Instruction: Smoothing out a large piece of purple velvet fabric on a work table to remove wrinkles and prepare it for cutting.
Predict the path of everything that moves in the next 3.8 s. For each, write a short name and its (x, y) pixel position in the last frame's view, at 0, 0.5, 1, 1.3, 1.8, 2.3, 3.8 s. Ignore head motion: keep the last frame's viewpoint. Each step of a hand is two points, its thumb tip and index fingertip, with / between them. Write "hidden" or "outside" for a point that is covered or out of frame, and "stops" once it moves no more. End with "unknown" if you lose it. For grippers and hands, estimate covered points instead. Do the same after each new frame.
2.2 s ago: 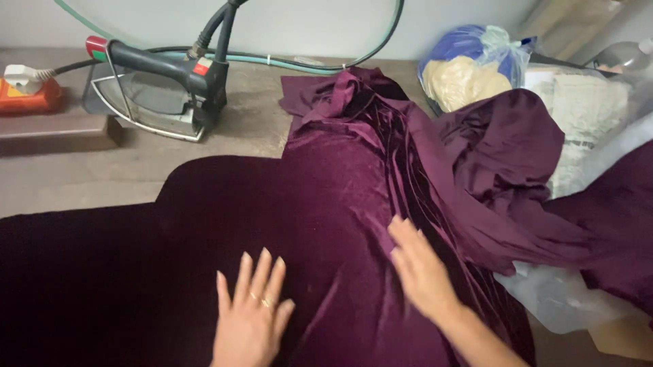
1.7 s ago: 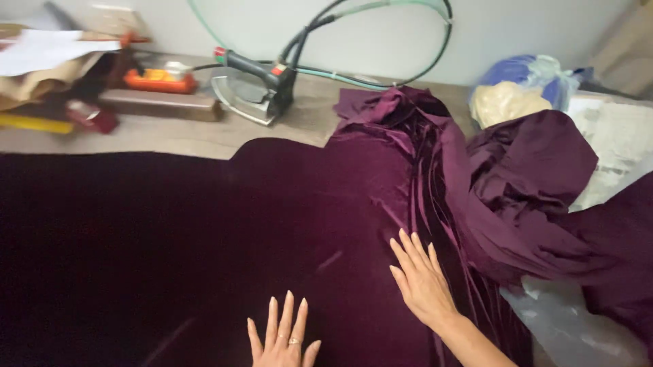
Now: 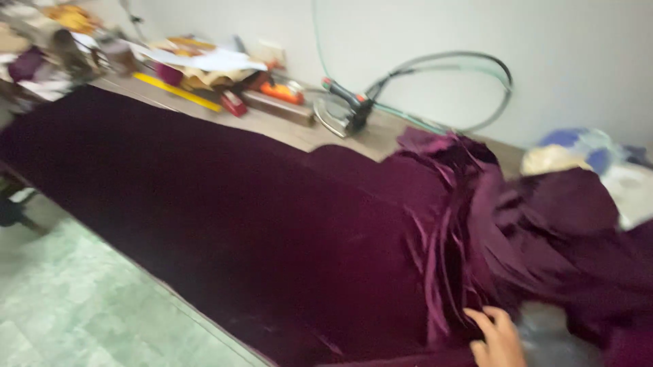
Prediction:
large purple velvet fabric: (276, 224) (269, 227) (267, 227) (271, 227) (275, 231) (276, 229) (249, 222)
right hand: (479, 344)/(468, 308) (471, 333)/(469, 311) (440, 364)/(440, 341) outside outside outside outside/(292, 365)

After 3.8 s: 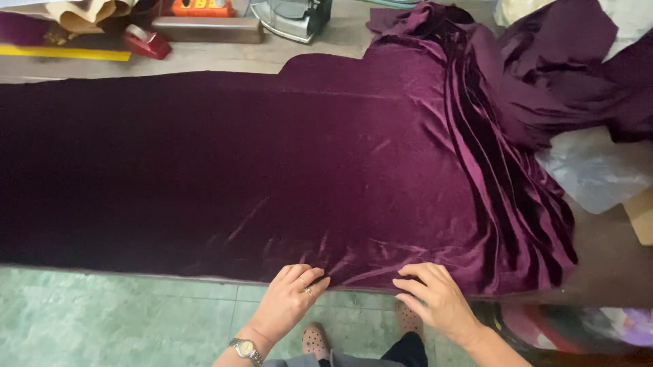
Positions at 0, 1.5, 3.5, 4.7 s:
large purple velvet fabric: (276, 173) (257, 179) (250, 162) (252, 167)
left hand: (318, 288)/(328, 280) (244, 235)/(227, 204) (139, 133)/(135, 112) (176, 86)/(170, 87)
right hand: (397, 296)/(397, 283) (392, 248)/(402, 215) (390, 205)/(398, 188) (354, 192)/(380, 181)

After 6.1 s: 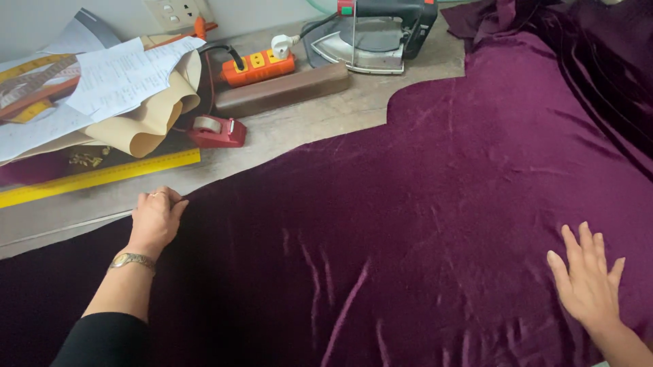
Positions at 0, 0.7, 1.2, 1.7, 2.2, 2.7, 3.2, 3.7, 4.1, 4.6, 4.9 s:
large purple velvet fabric: (408, 250) (403, 249) (402, 247) (409, 251) (426, 227) (397, 251) (332, 264) (288, 283) (294, 288) (291, 293) (276, 306)
left hand: (187, 204)/(177, 203) (184, 211)/(168, 203) (179, 211)/(163, 205) (199, 215)/(172, 199) unknown
right hand: (551, 258)/(566, 230) (551, 255)/(566, 229) (551, 255)/(565, 229) (553, 255)/(571, 230) (472, 276)/(487, 243) (461, 264)/(473, 232) (369, 295)/(376, 269) (329, 331)/(352, 299) (315, 339)/(340, 307) (312, 339)/(338, 308) (297, 348)/(324, 315)

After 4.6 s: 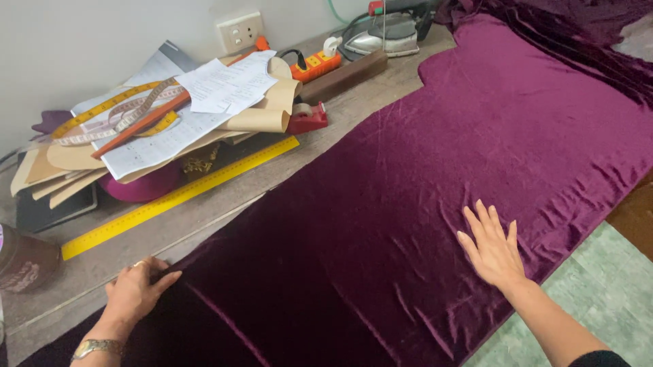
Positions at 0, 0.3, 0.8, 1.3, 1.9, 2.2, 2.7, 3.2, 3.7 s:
large purple velvet fabric: (469, 168) (472, 172) (435, 179) (451, 182) (408, 217) (372, 267) (374, 272) (374, 272) (371, 247)
left hand: (179, 275)/(167, 272) (141, 296)/(126, 292) (96, 331)/(74, 326) (92, 332)/(72, 334) outside outside outside outside/(36, 359) (79, 332)/(85, 311)
right hand: (460, 235)/(465, 209) (457, 240)/(461, 214) (428, 279)/(429, 247) (425, 280)/(428, 248) (427, 276)/(429, 245) (419, 270)/(421, 240) (351, 342)/(354, 315) (385, 348)/(388, 333) outside

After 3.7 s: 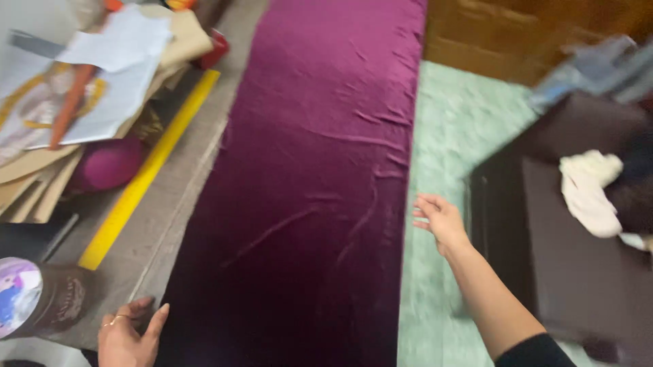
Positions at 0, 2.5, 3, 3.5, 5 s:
large purple velvet fabric: (332, 87) hidden hidden (331, 73) (328, 106)

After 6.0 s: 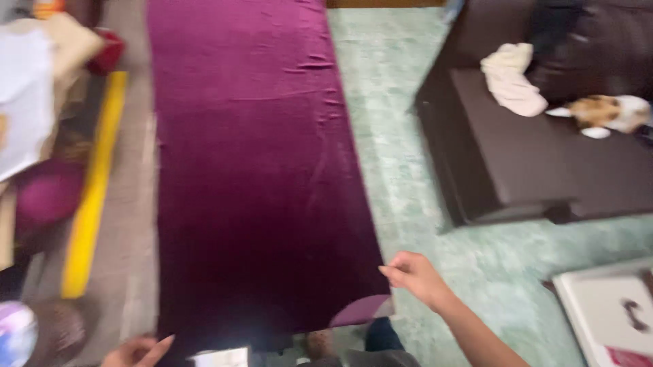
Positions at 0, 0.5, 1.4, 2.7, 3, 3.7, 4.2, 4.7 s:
large purple velvet fabric: (245, 66) (234, 52) (255, 23) outside outside outside outside outside
right hand: (382, 269)/(392, 277) (346, 238)/(347, 209) (363, 217)/(358, 189) (340, 122)/(317, 113) (353, 102)/(334, 95) (362, 104)/(338, 98) (361, 104)/(340, 99) (367, 109)/(335, 98)

